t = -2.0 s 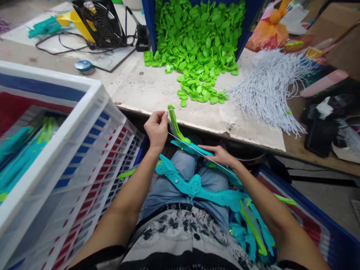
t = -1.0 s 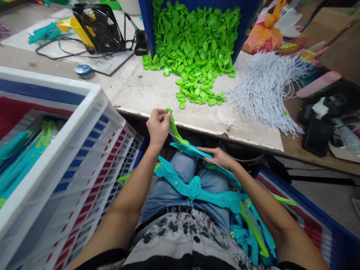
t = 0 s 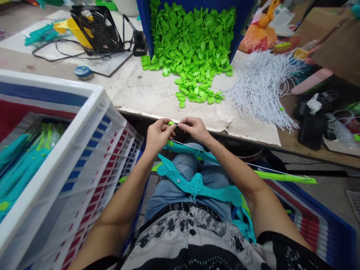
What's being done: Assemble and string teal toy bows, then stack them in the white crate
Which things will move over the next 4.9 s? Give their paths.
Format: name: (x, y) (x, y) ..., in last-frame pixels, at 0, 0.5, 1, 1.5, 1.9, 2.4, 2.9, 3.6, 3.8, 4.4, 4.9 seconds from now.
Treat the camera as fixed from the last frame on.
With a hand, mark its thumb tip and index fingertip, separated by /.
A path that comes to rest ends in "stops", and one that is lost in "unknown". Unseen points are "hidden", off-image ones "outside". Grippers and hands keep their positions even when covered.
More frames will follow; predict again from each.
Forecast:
teal and green toy bow: (201, 154) (204, 158) (207, 161) (209, 163) (206, 163) (208, 163) (207, 166) (211, 159) (219, 159) (220, 159) (223, 156)
white bowstring: (225, 157) (209, 153) (194, 144) (190, 138) (190, 137) (192, 137) (208, 178) (207, 140) stops
left hand: (177, 125)/(174, 123) (193, 148)/(197, 147) (193, 136)/(188, 138) (193, 137)/(190, 136) (193, 137)/(189, 138) (197, 141)/(193, 140) (184, 162)/(182, 160) (167, 169)/(167, 169) (171, 169)/(171, 169) (165, 157)/(166, 151) (143, 127)/(164, 134)
right hand: (178, 126)/(179, 127) (200, 113)/(201, 119) (195, 146)/(193, 149) (197, 136)/(192, 138) (194, 138)/(186, 135) (196, 136)/(195, 139) (196, 153)/(195, 152) (208, 163)/(202, 155) (194, 144)/(191, 145) (196, 144)/(190, 136) (220, 161)/(213, 147)

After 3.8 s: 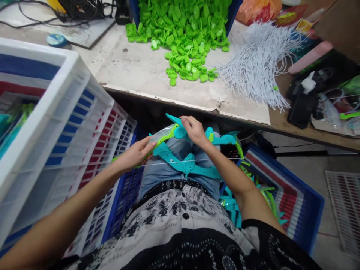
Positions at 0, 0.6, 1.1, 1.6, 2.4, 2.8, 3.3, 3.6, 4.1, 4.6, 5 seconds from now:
teal and green toy bow: (209, 137) (210, 137) (214, 136) (200, 135) (194, 140) stops
teal and green toy bow: (188, 165) (188, 165) (188, 165) (188, 165) (189, 165) (190, 166) (196, 167) (199, 168) (197, 168) (195, 168) (194, 167)
small green plastic cap: hidden hidden hidden hidden hidden (206, 79) (207, 166) (204, 166) (199, 166) (197, 170) (194, 168)
left hand: (160, 144)/(160, 146) (154, 132)/(155, 128) (127, 99)/(152, 109) (199, 142)/(202, 135) (192, 169)/(192, 150) (193, 164)/(193, 151) (197, 162)/(198, 155) (203, 166)/(208, 159) (205, 167)/(201, 164) (197, 166)/(197, 162) (198, 164)/(197, 163)
right hand: (183, 120)/(181, 124) (185, 120)/(180, 113) (211, 139)/(204, 126) (206, 139)/(197, 131) (200, 74)/(204, 76) (200, 79)/(202, 79) (207, 169)/(204, 161) (206, 159)/(206, 160) (198, 173)/(197, 162) (196, 176)/(196, 164) (192, 173)/(193, 163)

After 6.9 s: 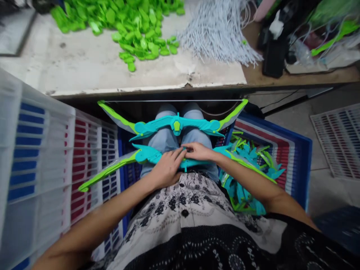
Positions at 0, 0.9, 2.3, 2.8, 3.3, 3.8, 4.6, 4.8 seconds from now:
teal and green toy bow: (184, 159) (181, 149) (181, 151) (182, 151) (177, 143) (179, 147) stops
small green plastic cap: hidden (176, 73) (182, 154) (182, 156) (181, 147) stops
white bowstring: hidden hidden hidden hidden (219, 60) (223, 62) (238, 112) (237, 111)
left hand: (180, 168)/(187, 151) (183, 148)/(177, 149) (185, 147)/(180, 149) (185, 151)/(181, 148) (173, 152)/(185, 146) (174, 158)/(181, 150) (239, 158)/(239, 156) (240, 158)/(240, 156)
right hand: (184, 155)/(180, 147) (175, 68)/(176, 73) (184, 156)/(182, 153) (180, 159)/(182, 142) (223, 68)/(219, 70) (221, 79)/(218, 78) (251, 158)/(248, 158) (251, 158)/(247, 158)

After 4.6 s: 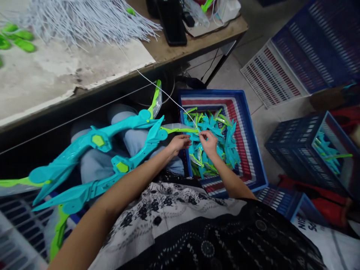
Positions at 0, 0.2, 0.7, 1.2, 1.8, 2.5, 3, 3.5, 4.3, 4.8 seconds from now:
teal and green toy bow: (121, 167) (121, 167) (121, 167) (132, 166) (126, 168) (116, 173) (118, 171) (93, 192) (47, 240) (35, 263)
white bowstring: (169, 97) (168, 96) (166, 99) (126, 187) (103, 233) (62, 236) (55, 242) (57, 244) (44, 262) outside
left hand: (191, 139)/(191, 138) (192, 139)/(192, 136) (194, 140)/(193, 142) outside/(27, 263) (68, 248)/(85, 240) outside outside outside outside outside
right hand: (200, 134)/(199, 135) (200, 134)/(198, 136) (196, 137)/(196, 132) (200, 140)/(202, 129) (103, 197)/(80, 193) (99, 187)/(96, 179) (100, 187)/(97, 178) (101, 187)/(97, 178) outside outside

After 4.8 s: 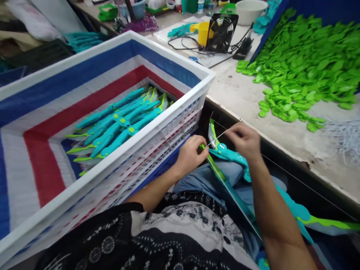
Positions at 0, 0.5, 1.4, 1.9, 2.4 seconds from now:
teal and green toy bow: (236, 199) (232, 187) (247, 202) (247, 205) (249, 202)
white bowstring: (222, 133) (211, 139) (242, 199) (242, 211) (215, 190)
left hand: (208, 150)/(209, 148) (215, 136)/(214, 136) (215, 135)/(211, 137) (212, 142)/(209, 141) (198, 152)/(198, 148)
right hand: (231, 129)/(232, 132) (208, 147)/(205, 146) (217, 138)/(211, 133) (212, 141)/(210, 145) (225, 157)/(223, 156)

